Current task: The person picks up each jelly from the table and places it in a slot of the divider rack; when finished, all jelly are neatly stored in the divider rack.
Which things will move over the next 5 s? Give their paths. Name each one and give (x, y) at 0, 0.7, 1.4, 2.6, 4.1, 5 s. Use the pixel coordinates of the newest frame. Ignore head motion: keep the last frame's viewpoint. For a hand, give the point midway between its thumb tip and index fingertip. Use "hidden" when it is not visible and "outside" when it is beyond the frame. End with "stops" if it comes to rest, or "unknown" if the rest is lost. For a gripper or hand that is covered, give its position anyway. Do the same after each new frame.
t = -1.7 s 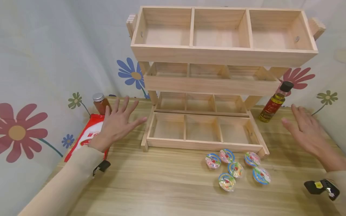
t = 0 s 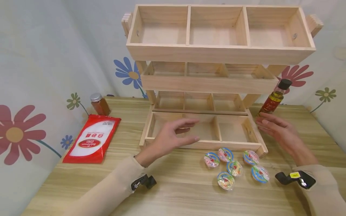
pink jelly cup: (211, 160) (211, 160) (211, 160) (212, 160) (210, 157) (192, 126)
left hand: (195, 129) (206, 146) (209, 154) (209, 159) (207, 156) (190, 125)
right hand: (256, 118) (250, 123) stops

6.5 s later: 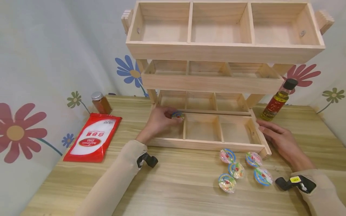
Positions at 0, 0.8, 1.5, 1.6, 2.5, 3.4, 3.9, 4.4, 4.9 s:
left hand: (176, 116) (176, 118) (175, 119) (176, 119) (173, 118) (204, 140) (221, 158) (225, 168) (224, 175)

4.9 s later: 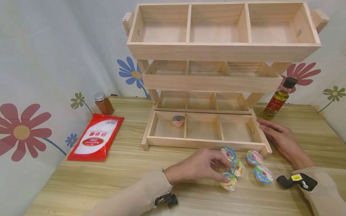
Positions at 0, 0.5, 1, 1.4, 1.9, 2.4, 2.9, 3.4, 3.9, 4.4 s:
yellow jelly cup: (228, 181) (228, 181) (229, 183) (229, 184) (229, 186) (229, 186) (230, 186) (228, 185) (221, 170) (204, 149)
left hand: (225, 173) (224, 178) (224, 181) (225, 182) (226, 183) (226, 184) (226, 184) (225, 184) (218, 168) (201, 148)

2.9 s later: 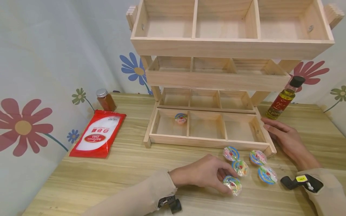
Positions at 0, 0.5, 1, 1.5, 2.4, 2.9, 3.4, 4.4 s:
yellow jelly cup: (232, 185) (231, 184) (224, 169) (207, 148) (180, 123) (177, 123) (178, 126) (180, 130)
left hand: (229, 184) (228, 183) (221, 168) (204, 147) (177, 123) (175, 123) (176, 126) (178, 128)

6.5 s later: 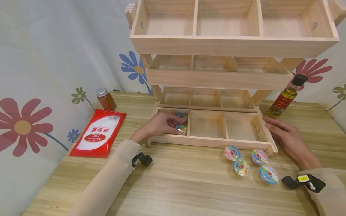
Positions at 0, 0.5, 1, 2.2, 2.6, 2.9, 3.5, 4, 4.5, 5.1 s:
left hand: (179, 128) (177, 126) (177, 119) (216, 142) (222, 147) (225, 149) (228, 150) (229, 152) (229, 152) (224, 153)

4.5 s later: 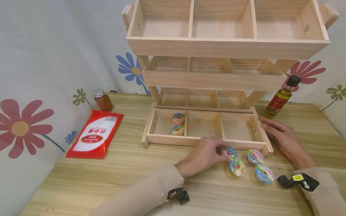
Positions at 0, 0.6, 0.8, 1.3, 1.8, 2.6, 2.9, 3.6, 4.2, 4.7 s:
pink jelly cup: (229, 154) (224, 155) (224, 155) (224, 155) (224, 153) (216, 127) (214, 123) (212, 120) stops
left hand: (225, 152) (220, 154) (221, 154) (221, 154) (220, 153) (213, 128) (210, 122) (208, 120) stops

